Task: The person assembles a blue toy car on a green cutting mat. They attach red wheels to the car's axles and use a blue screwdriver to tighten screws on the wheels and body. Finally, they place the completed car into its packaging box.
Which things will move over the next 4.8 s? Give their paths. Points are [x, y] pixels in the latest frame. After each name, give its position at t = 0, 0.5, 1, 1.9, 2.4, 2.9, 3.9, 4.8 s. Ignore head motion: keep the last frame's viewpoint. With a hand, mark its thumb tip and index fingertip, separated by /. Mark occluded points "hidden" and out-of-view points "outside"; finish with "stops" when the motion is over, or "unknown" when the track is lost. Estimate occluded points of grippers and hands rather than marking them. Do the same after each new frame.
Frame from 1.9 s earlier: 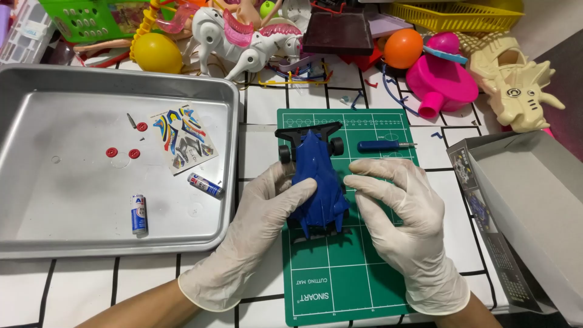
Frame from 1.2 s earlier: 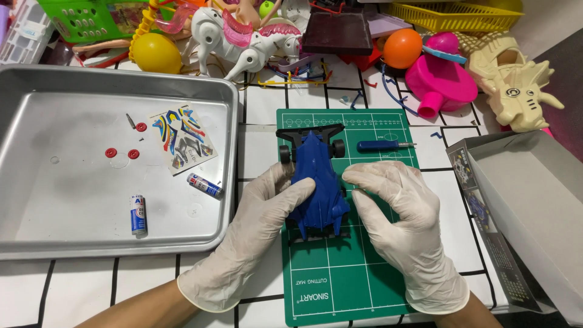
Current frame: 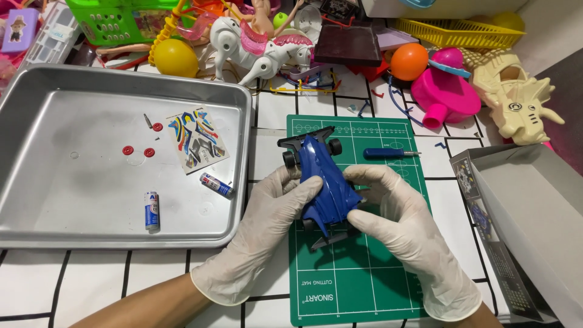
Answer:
blue toy car: [324, 184] [321, 183] [319, 181] [325, 183] [322, 185] [323, 182] [338, 190] [341, 187]
left hand: [317, 181]/[319, 167] [315, 179]/[319, 166] [314, 179]/[317, 165] [314, 179]/[321, 163] [311, 177]/[321, 166] [310, 173]/[319, 167] [347, 195]/[341, 176] [129, 144]/[136, 131]
right hand: [351, 215]/[348, 176] [341, 220]/[342, 174] [339, 218]/[340, 171] [352, 196]/[348, 161] [374, 177]/[381, 143] [376, 167]/[379, 152] [345, 210]/[366, 143] [356, 196]/[381, 138]

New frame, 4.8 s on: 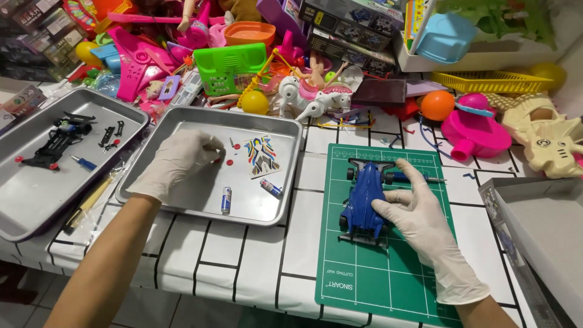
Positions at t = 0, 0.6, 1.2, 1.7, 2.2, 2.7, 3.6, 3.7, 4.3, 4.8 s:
small red wheel: hidden hidden [362, 245] [365, 247] [369, 250] [385, 245] stops
left hand: [217, 156]/[223, 148] [251, 167]/[255, 158] [358, 253]/[361, 236] [358, 256]/[355, 239] [364, 260]/[358, 230] [380, 278]/[379, 222] [379, 277]/[380, 225] [380, 276]/[380, 225] [239, 181]/[248, 166] [216, 160]/[219, 159]
right hand: [376, 205]/[402, 162] [376, 205]/[399, 161] [384, 218]/[384, 200] [360, 250]/[359, 242] [366, 248]/[370, 241] [384, 243]/[387, 236] [382, 242]/[383, 236] [382, 242]/[383, 236] [396, 243]/[395, 229] [395, 245]/[394, 231]

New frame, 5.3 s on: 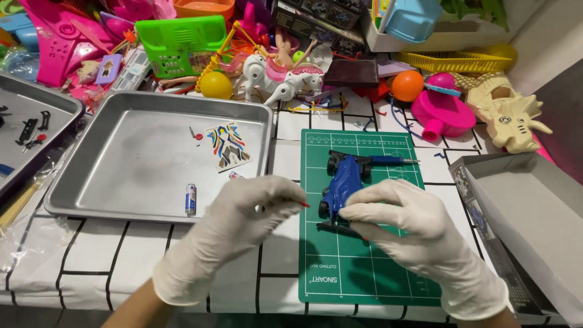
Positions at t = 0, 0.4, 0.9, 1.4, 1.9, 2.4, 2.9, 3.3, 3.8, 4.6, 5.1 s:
small red wheel: [305, 205] [325, 210] [322, 219] [320, 227] stops
small red wheel: [199, 137] [199, 137] [199, 137] [199, 137] [199, 137] [199, 137] [199, 137] [199, 137] [199, 139] [325, 151] [359, 165]
left hand: [301, 210]/[304, 203] [311, 204]/[318, 200] [312, 212]/[323, 210] [303, 217]/[313, 185] [306, 228]/[314, 182] [312, 245]/[302, 184] [308, 243]/[299, 186] [296, 245]/[293, 195] [194, 135]/[195, 122] [326, 152]/[327, 145] [354, 167]/[357, 146]
right hand: [350, 223]/[343, 213] [329, 213]/[322, 210] [325, 222]/[320, 214] [320, 229]/[320, 217] [317, 225]/[315, 218] [315, 225]/[312, 216] [313, 224]/[314, 218] [315, 231]/[316, 217] [334, 202]/[331, 190] [363, 169]/[363, 155] [358, 166]/[358, 157]

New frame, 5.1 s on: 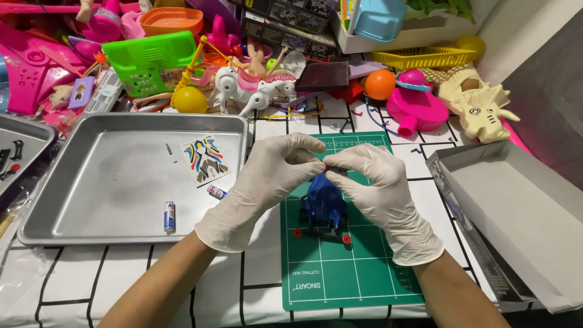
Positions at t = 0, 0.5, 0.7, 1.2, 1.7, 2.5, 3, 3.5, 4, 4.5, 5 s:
small red wheel: [327, 168] [351, 150] [343, 159] [352, 158] [344, 162] stops
small red wheel: hidden hidden hidden hidden hidden hidden hidden hidden hidden [199, 183] [193, 172]
colorful sticker sheet: [206, 159] [206, 159] [206, 159] [206, 159] [206, 159] [206, 159] [206, 159] [208, 161] [210, 157] [123, 182] [123, 182]
left hand: [323, 170]/[325, 148] [308, 166]/[314, 138] [313, 183]/[319, 150] [312, 182]/[317, 149] [322, 186]/[315, 150] [322, 186]/[315, 151] [324, 186]/[314, 151] [201, 181]/[193, 126] [197, 140]/[204, 132] [159, 159]/[163, 151] [195, 187]/[203, 182]
right hand: [325, 168]/[323, 160] [351, 156]/[349, 145] [345, 165]/[339, 153] [353, 164]/[348, 153] [346, 166]/[340, 158] [345, 167]/[341, 160] [349, 169]/[343, 157] [360, 159]/[357, 139] [364, 156]/[362, 138] [361, 160]/[357, 144] [360, 158]/[358, 144]

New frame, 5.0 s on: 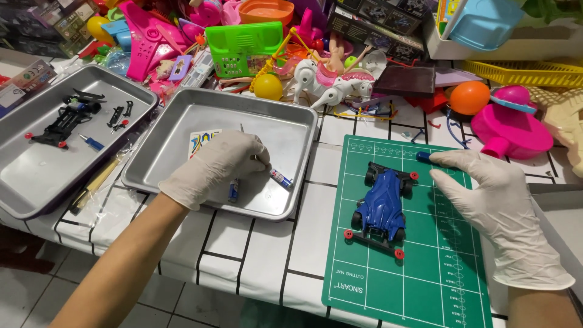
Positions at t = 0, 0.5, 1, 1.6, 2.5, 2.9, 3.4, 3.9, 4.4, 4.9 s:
small red wheel: [263, 154] [260, 142] [310, 153] [379, 169] [398, 169] [397, 169] [373, 159] stops
left hand: [258, 168]/[265, 165] [260, 140]/[262, 141] [278, 119]/[282, 117] [376, 169]/[384, 154] [371, 183]/[367, 142] [380, 204]/[358, 146] [385, 207]/[354, 145] [384, 207]/[352, 146] [384, 207]/[352, 146] [372, 157]/[370, 126]
right hand: [433, 173]/[433, 158] [433, 173]/[431, 157] [429, 174]/[430, 156] [385, 178]/[390, 163] [399, 168]/[396, 162] [398, 170]/[395, 161] [371, 164]/[366, 152] [369, 167]/[362, 155] [367, 168]/[359, 154] [398, 143]/[395, 128]

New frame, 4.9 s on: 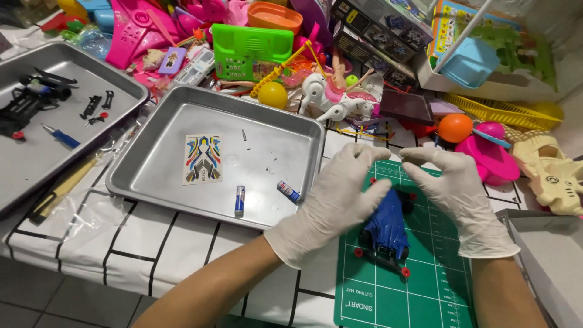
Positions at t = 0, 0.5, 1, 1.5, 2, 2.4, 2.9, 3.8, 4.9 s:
blue screwdriver: [423, 181] [423, 181] [428, 182] [427, 185] [462, 176] [447, 186] [442, 194] stops
tiny black screw: [275, 159] hidden hidden hidden hidden [430, 206] [437, 203] [437, 202] [445, 201]
left hand: [390, 182]/[388, 152] [280, 164]/[285, 160] [270, 156]/[277, 152] [281, 152]/[282, 144] [390, 190]/[398, 168] [398, 206]/[412, 162] [404, 211]/[418, 170] [408, 217]/[417, 170] [414, 224]/[428, 171]
right hand: [403, 168]/[401, 153] [444, 180]/[439, 167] [436, 192]/[429, 176] [435, 193]/[425, 176] [470, 178]/[483, 145] [459, 193]/[486, 160] [446, 201]/[476, 169] [449, 204]/[480, 169] [448, 202]/[476, 167]

